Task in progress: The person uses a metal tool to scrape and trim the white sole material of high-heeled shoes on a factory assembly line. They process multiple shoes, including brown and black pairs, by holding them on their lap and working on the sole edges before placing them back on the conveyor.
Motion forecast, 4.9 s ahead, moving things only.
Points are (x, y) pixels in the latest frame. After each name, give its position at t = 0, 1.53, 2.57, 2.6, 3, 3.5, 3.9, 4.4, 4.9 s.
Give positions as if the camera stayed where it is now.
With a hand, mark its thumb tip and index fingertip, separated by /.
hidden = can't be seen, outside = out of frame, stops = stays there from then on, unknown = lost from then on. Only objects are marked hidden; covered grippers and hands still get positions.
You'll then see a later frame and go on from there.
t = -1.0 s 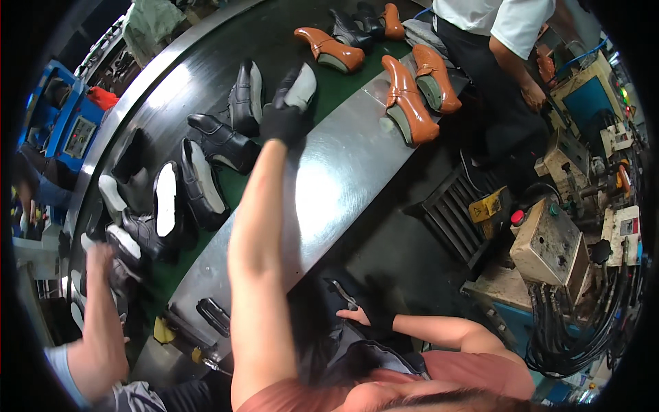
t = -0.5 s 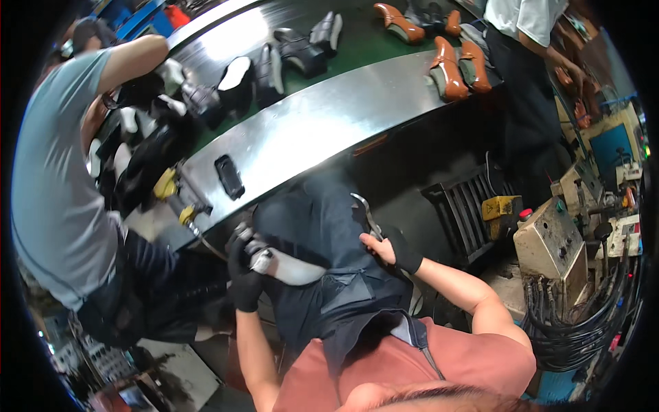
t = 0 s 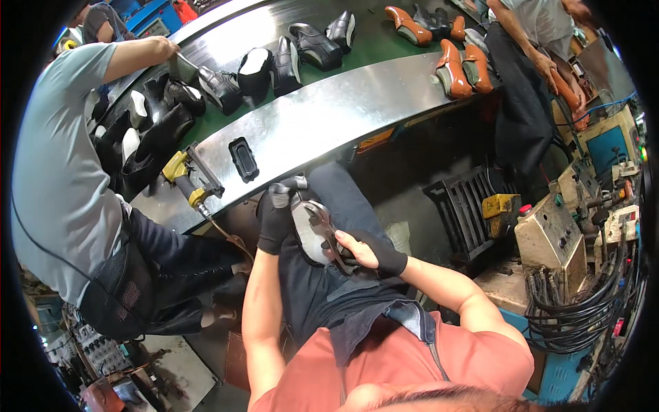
metal lasting pliers: (327, 235) (330, 215) (325, 236) (330, 239) (334, 235) (376, 234) (358, 232) (342, 227) (327, 298)
black shoe with white sole: (312, 229) (328, 247) (328, 232) (330, 234) (330, 234) (308, 268) (337, 225) (322, 220) (313, 223)
left hand: (283, 189)/(304, 185) (314, 231)/(301, 216) (328, 238)/(322, 228) (330, 241)/(323, 231) (325, 248)/(328, 246) (287, 269)/(269, 238) (323, 243)/(311, 228) (299, 228)/(310, 218) (317, 231)/(302, 221)
right hand: (338, 235)/(330, 253) (339, 214)/(348, 237) (344, 235)/(354, 229) (347, 239)/(354, 233) (349, 242)/(363, 247) (389, 242)/(397, 251) (372, 238)/(383, 246) (353, 228)/(364, 214) (348, 278)/(355, 264)

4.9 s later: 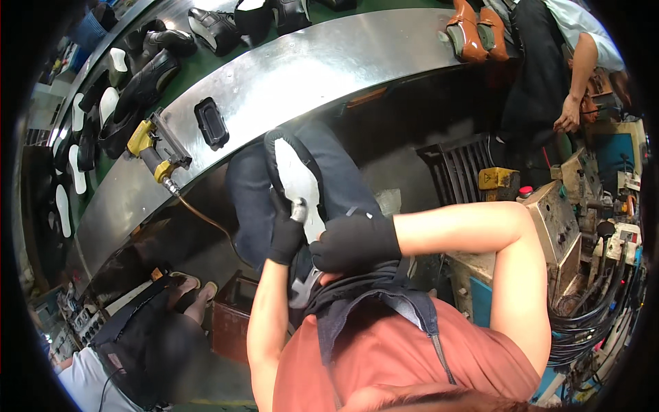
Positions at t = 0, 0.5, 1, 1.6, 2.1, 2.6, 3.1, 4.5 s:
metal lasting pliers: (307, 283) (310, 199) (326, 209) (350, 178) (341, 167) (340, 168) (354, 165) (300, 200)
black shoe with white sole: (295, 185) (307, 191) (308, 189) (287, 187) (137, 52) (132, 55) stops
black shoe with white sole: outside outside outside outside outside outside (262, 129) (282, 196)
left hand: (296, 202)/(281, 188) (281, 191)/(289, 185) (268, 176)/(298, 166) (293, 183)/(272, 159) (176, 3)/outside outside (211, 154)/(195, 135) (234, 167)/(278, 163)
right hand: (330, 262)/(338, 244) (329, 213)/(344, 199) (339, 217)/(356, 209) (360, 195)/(360, 214) (344, 170)/(342, 200) (344, 168)/(342, 186) (361, 176)/(356, 199) (312, 202)/(301, 228)

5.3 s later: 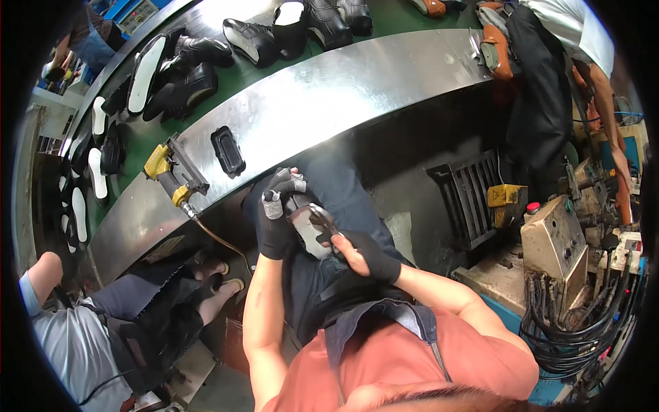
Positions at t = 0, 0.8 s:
black shoe with white sole: (308, 227) (328, 275)
left hand: (267, 194)/(303, 188) (309, 263)/(318, 246)
right hand: (334, 238)/(325, 244) (361, 307)/(360, 295)

